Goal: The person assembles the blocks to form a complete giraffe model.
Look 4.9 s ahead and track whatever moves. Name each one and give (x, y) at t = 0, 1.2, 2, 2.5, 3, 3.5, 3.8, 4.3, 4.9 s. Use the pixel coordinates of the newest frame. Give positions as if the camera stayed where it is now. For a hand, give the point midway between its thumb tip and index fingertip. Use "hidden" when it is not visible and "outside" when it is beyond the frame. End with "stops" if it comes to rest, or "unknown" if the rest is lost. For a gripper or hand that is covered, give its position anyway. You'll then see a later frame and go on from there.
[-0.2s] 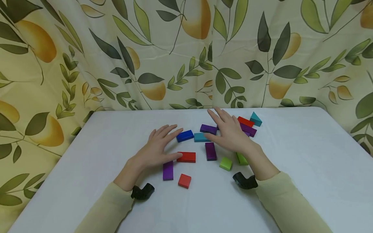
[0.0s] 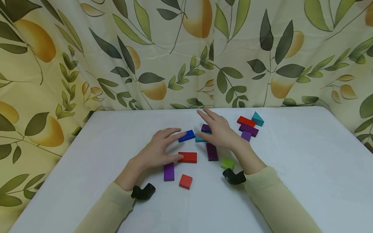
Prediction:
red rectangular block: (188, 157) (186, 155) (185, 150) stops
teal rectangular block: (202, 138) (202, 138) (202, 138) (202, 138) (204, 137) (204, 138) (206, 141) (205, 149) (204, 149)
dark purple rectangular block: (212, 152) (212, 152) (212, 152) (212, 152) (212, 152) (212, 152) (211, 155) (209, 163) (209, 165)
left hand: (191, 145) (191, 156) (190, 151) (192, 148) stops
right hand: (205, 123) (195, 137) (199, 134) (209, 130) (213, 135) (214, 137) (216, 140) (214, 147) (213, 149)

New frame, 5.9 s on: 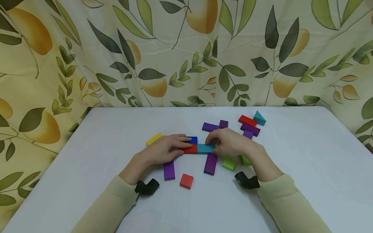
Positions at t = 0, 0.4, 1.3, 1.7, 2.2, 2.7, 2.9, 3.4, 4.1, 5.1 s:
blue rectangular block: (189, 140) (190, 145) (192, 154) stops
red rectangular block: (189, 149) (190, 155) (191, 165) stops
teal rectangular block: (206, 149) (207, 155) (210, 166) stops
purple rectangular block: (211, 127) (211, 127) (211, 127) (211, 127) (211, 128) (211, 145) (212, 153) stops
dark purple rectangular block: (210, 164) (210, 171) (210, 183) (211, 183) (211, 183) (211, 183) (211, 183) (211, 183) (211, 183) (209, 186)
left hand: (194, 148) (195, 154) (197, 164) stops
right hand: (215, 149) (216, 154) (219, 166) (222, 142) (221, 130) (221, 145) (223, 153) (220, 159) (219, 162) (210, 194)

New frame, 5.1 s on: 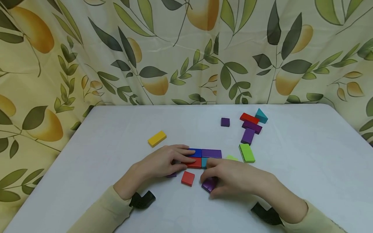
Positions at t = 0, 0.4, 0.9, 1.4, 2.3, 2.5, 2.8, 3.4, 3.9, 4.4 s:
dark purple rectangular block: (210, 183) (216, 184) (218, 182) stops
right hand: (212, 191) (220, 192) (221, 187) (222, 182) (220, 162) (223, 157) (223, 158) (223, 160) unknown

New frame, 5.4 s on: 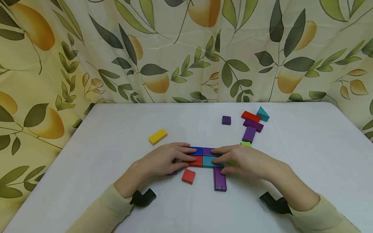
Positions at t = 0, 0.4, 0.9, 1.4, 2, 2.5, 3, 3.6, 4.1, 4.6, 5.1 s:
violet rectangular block: (173, 173) (173, 173) (172, 164) (170, 168) (177, 179) (183, 178) (185, 178) (186, 177) (186, 178) (186, 178) (188, 182)
small red square block: (188, 176) (188, 176) (188, 176) (188, 176) (188, 176) (194, 176) stops
left hand: (199, 162) (199, 162) (183, 161) (177, 171) (184, 182) (190, 182) (191, 180) (192, 179) (192, 180) (194, 180) (205, 180)

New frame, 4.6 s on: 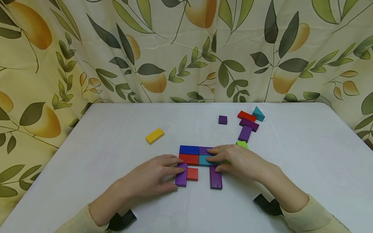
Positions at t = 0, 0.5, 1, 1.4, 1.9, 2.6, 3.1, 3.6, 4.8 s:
small red square block: (192, 174) (193, 175) (197, 185) (199, 188) (189, 185) (179, 193) stops
left hand: (190, 178) (201, 179) (205, 186) (208, 189) (200, 188) (190, 194) stops

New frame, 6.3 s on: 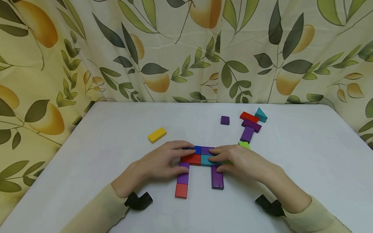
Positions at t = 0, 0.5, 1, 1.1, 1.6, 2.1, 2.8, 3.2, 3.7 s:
left hand: (199, 162) (198, 162) (198, 166) (197, 167) stops
right hand: (219, 165) (220, 165) (219, 164) (219, 164) (219, 165) (221, 161) (234, 154) (234, 160) (237, 164)

